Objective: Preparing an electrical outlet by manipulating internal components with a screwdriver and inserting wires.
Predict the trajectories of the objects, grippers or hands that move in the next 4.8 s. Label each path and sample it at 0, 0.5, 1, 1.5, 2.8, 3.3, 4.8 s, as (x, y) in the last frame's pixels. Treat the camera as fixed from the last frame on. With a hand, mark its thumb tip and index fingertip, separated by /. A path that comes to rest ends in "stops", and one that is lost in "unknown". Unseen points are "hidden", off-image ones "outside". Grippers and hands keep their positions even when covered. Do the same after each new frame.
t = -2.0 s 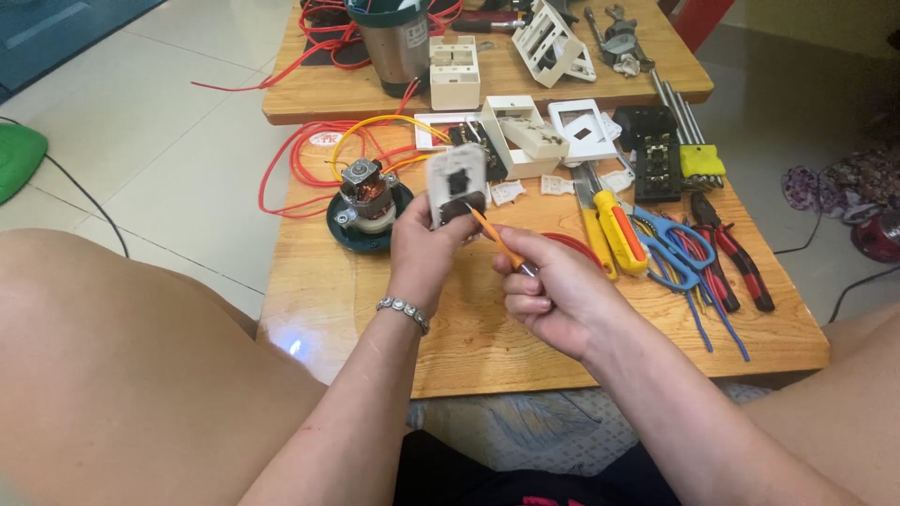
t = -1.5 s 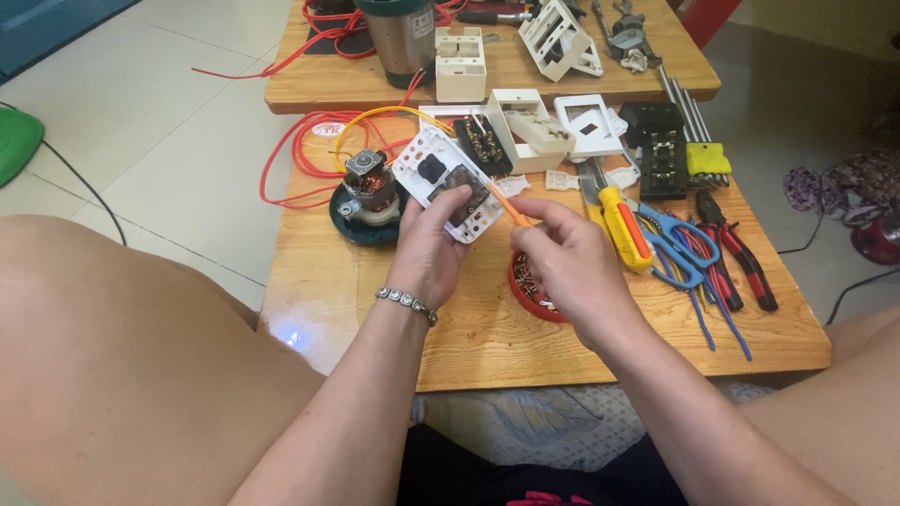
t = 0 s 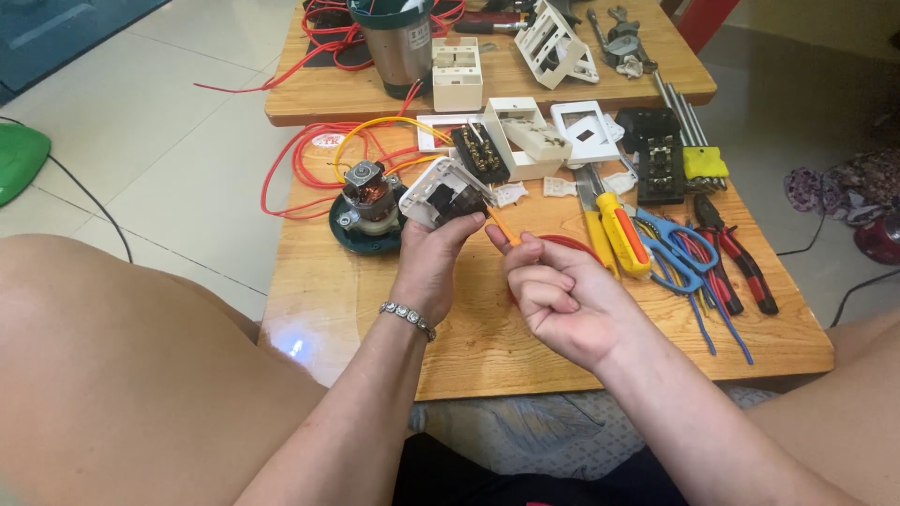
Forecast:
white outlet plate with dark modules: (444, 195) (448, 197) (455, 196) (478, 203) (470, 205) (486, 217) (518, 204)
small orange screwdriver: (505, 229) (518, 217) (534, 216) (561, 207) (554, 203) (562, 270) (528, 266)
left hand: (489, 222)/(466, 188) (482, 200)/(458, 193) (461, 181)/(458, 193) (488, 192)/(478, 199) (444, 187)/(435, 204) (469, 186)/(454, 204) (473, 198)/(475, 199)
right hand: (530, 230)/(528, 233) (527, 227)/(514, 220) (531, 235)/(535, 215) (550, 222)/(544, 220) (559, 220)/(555, 208) (529, 224)/(530, 221) (514, 233)/(513, 252)

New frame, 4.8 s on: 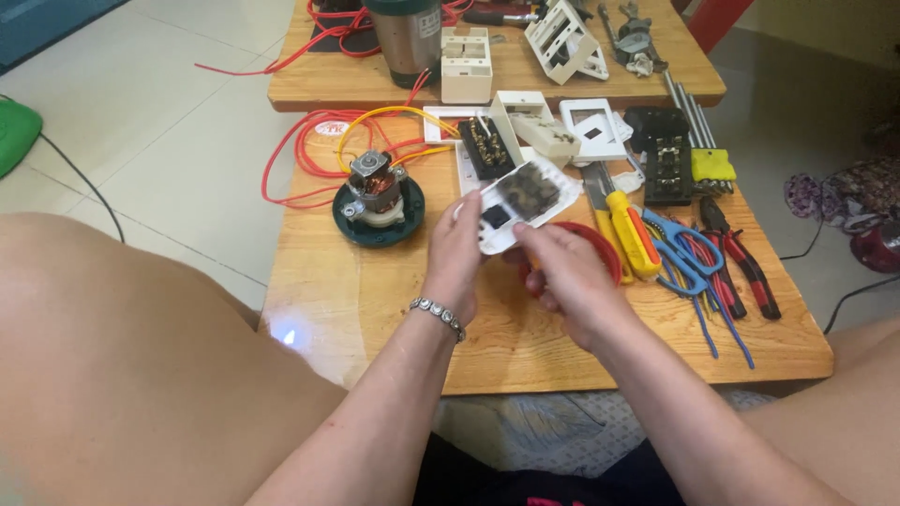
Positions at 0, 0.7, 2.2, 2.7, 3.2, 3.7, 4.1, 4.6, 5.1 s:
white outlet plate with dark modules: (522, 200) (459, 218) (467, 221) (469, 221) (470, 220) stops
small orange screwdriver: (532, 261) (518, 239) (499, 254) (500, 254) (502, 246) (495, 251) (497, 249) (499, 248) (501, 242)
left hand: (477, 192)/(478, 194) (436, 204)/(441, 220) (446, 210)/(448, 223) (447, 208)/(450, 221) (445, 207)/(448, 221) (449, 200)/(450, 212) (452, 202)/(454, 212) (455, 203)/(458, 213) (450, 198)/(453, 210)
right hand: (518, 228)/(517, 248) (523, 258)/(527, 246) (510, 261)/(503, 258) (509, 262)/(501, 261) (511, 267)/(507, 251) (506, 268)/(497, 254) (508, 267)/(499, 250) (504, 270)/(502, 248) (502, 265)/(502, 242)

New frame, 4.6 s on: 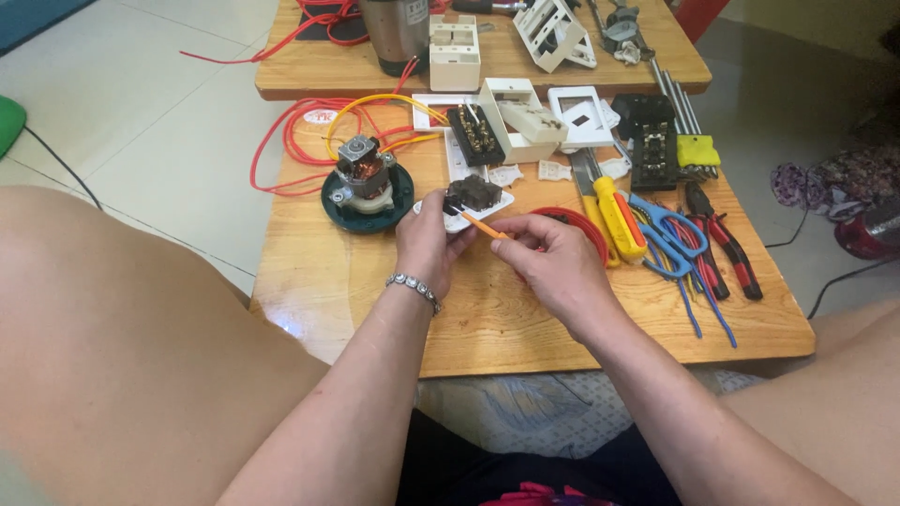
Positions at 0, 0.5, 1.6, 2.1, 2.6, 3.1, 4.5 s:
left hand: (446, 187)/(449, 198) (441, 182)/(445, 195) (442, 178)/(443, 183) (441, 184)/(440, 181) (441, 175)/(441, 169) (452, 170)/(440, 169) (458, 174)/(443, 178)
right hand: (495, 254)/(493, 232) (493, 249)/(493, 226) (494, 250)/(493, 230) (491, 252)/(489, 230) (500, 230)/(490, 227) (496, 236)/(485, 223) (501, 245)/(491, 227)

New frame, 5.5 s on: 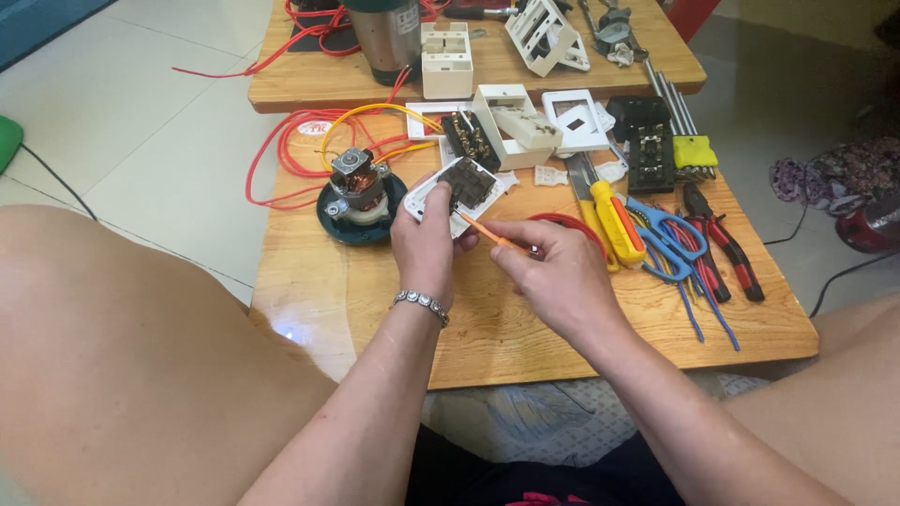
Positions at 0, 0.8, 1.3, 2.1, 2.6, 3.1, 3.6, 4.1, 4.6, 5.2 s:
left hand: (447, 182)/(435, 180) (448, 188)/(435, 183) (447, 193)/(434, 186) (447, 192)/(435, 184) (446, 189)/(431, 183) (442, 191)/(431, 183) (445, 190)/(433, 183) (446, 191)/(433, 184) (429, 187)/(425, 188) (426, 190)/(426, 183)

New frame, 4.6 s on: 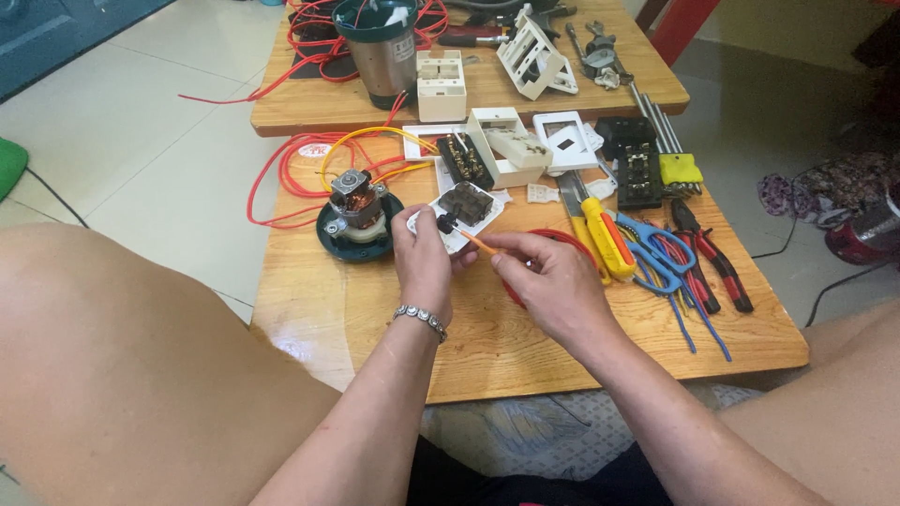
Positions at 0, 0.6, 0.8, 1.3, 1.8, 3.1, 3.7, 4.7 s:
left hand: (428, 206)/(424, 206) (425, 209)/(425, 202) (437, 195)/(427, 205) (441, 201)/(427, 207) (445, 202)/(433, 203) (450, 204)/(435, 201) (446, 208)/(432, 204) (444, 208)/(427, 205)

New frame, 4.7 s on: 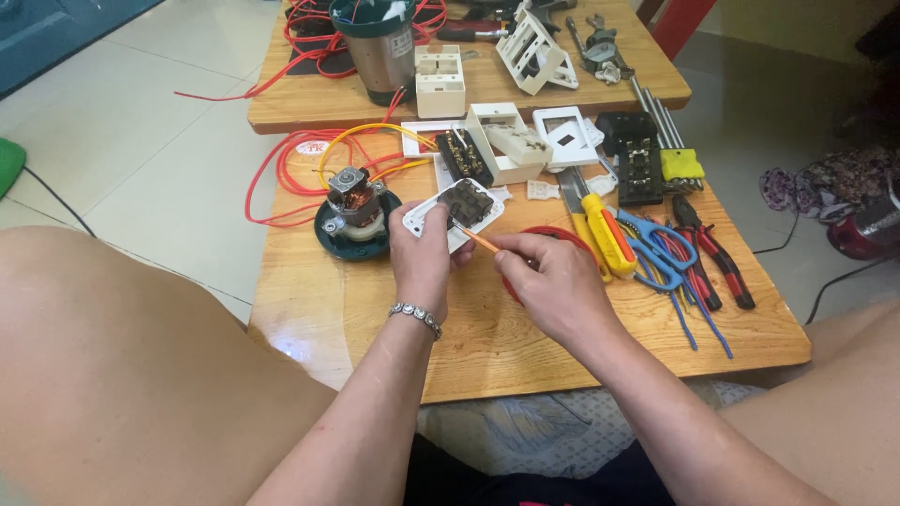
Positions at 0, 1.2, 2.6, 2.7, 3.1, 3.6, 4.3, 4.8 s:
left hand: (443, 207)/(426, 204) (431, 199)/(427, 201) (420, 201)/(420, 190) (420, 201)/(420, 190) (421, 202)/(421, 191) (423, 205)/(426, 197) stops

